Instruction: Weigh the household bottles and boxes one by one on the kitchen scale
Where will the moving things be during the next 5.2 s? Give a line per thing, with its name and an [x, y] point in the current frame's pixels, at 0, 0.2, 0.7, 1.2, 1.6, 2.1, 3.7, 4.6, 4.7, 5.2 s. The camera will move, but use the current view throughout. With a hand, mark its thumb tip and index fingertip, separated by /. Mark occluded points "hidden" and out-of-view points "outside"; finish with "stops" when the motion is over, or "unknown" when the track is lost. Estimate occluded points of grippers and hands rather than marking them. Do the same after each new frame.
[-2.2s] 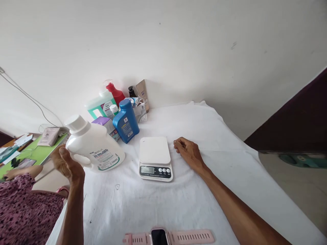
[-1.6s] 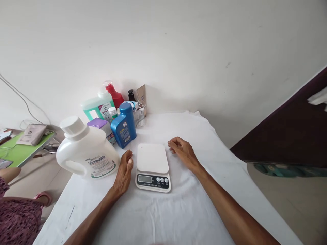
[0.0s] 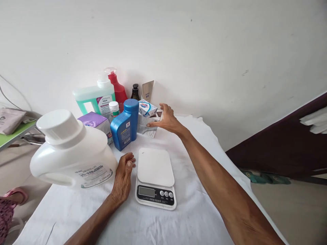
blue and white soap packet: [147, 108] [144, 107] [162, 152] [151, 167] [153, 166] [153, 166] [196, 162] [204, 173] stops
white printed carton: [149, 124] [147, 126] [147, 126] [147, 126] [147, 126] [147, 126] [147, 126] [146, 125] [147, 126] [178, 131]
right hand: [146, 124]/[155, 107] [138, 115]/[145, 104] [161, 158]/[165, 139] [152, 175]/[151, 156] [192, 157]/[182, 157] [191, 157]/[182, 161] [193, 165]/[201, 157] [140, 123]/[146, 113] [143, 124]/[149, 116] [179, 132]/[189, 118]

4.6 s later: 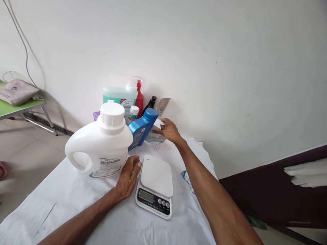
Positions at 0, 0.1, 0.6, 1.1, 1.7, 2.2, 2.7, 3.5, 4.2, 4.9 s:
white printed carton: [156, 133] [157, 135] [189, 146] [172, 165] [172, 168] [174, 167] [174, 167] [174, 167] [174, 167] [171, 165]
right hand: [151, 130]/[158, 123] [153, 132]/[160, 126] [190, 148]/[200, 138] [177, 174]/[182, 155] [182, 172]/[186, 153] [194, 192]/[185, 202] [184, 192]/[182, 200] [183, 193]/[182, 201] [189, 195]/[188, 208] [168, 172]/[169, 150]

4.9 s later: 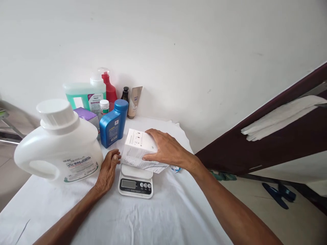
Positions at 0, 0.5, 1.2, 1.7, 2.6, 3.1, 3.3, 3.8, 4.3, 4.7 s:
white printed carton: [143, 150] [163, 116] [159, 115] stops
blue plastic bottle: [113, 125] [113, 125] [113, 125] [115, 126] [146, 141] [148, 149] stops
right hand: [142, 157]/[141, 137] [163, 119]/[165, 109] [143, 122]/[145, 111] [114, 129]/[114, 121] [143, 142]/[149, 137] [145, 149]/[149, 143] [162, 153]/[162, 146] [160, 171]/[161, 177] [159, 172]/[160, 178] [159, 170]/[166, 163]

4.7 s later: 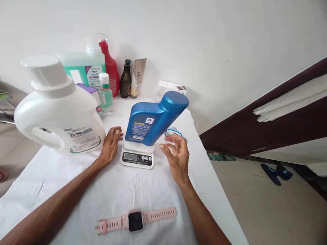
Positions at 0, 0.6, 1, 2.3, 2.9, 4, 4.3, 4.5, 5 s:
blue and white soap packet: [174, 134] [174, 134] [174, 134] [174, 134] [169, 120] stops
blue plastic bottle: [152, 121] [170, 103] [184, 94] hidden [181, 92] stops
small clear bottle with white cap: [106, 95] [106, 95] [106, 95] [106, 95] [106, 95] [113, 94] [130, 95] [142, 111] [144, 121]
right hand: [161, 141]/[169, 136] [170, 98]/[175, 93] [182, 90]/[193, 83] unknown

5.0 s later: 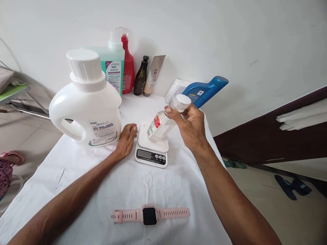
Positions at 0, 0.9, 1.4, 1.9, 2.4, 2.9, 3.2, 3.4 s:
small clear bottle with white cap: [165, 120] [165, 120] [165, 120] [165, 120] [164, 119] [173, 90] [173, 93] [173, 93]
right hand: [165, 108]/[169, 107] [188, 132]/[179, 134] [186, 133]/[179, 134] [186, 131]/[182, 130] [166, 96]/[173, 98] [171, 76]/[179, 75] [171, 80]/[180, 77] [173, 79]/[185, 73]

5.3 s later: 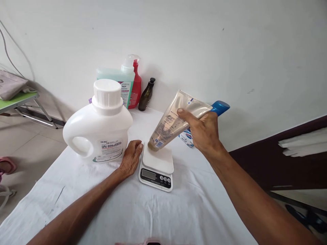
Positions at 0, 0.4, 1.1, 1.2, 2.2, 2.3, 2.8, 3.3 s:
beige squeeze tube: [175, 120] [180, 133] [187, 131] stops
left hand: [140, 143]/[142, 144] [141, 142]/[142, 145] [142, 142]/[142, 144] [143, 142]/[142, 144] [143, 143]/[143, 144] [143, 143]/[143, 144] [144, 143]/[143, 144] [176, 155]/[158, 124]
right hand: [179, 111]/[184, 119] [183, 125]/[194, 140] [214, 148]/[195, 149] [209, 151]/[192, 154] [190, 154]/[181, 161] [189, 154]/[181, 161] [187, 154]/[182, 162] [192, 154]/[186, 163]

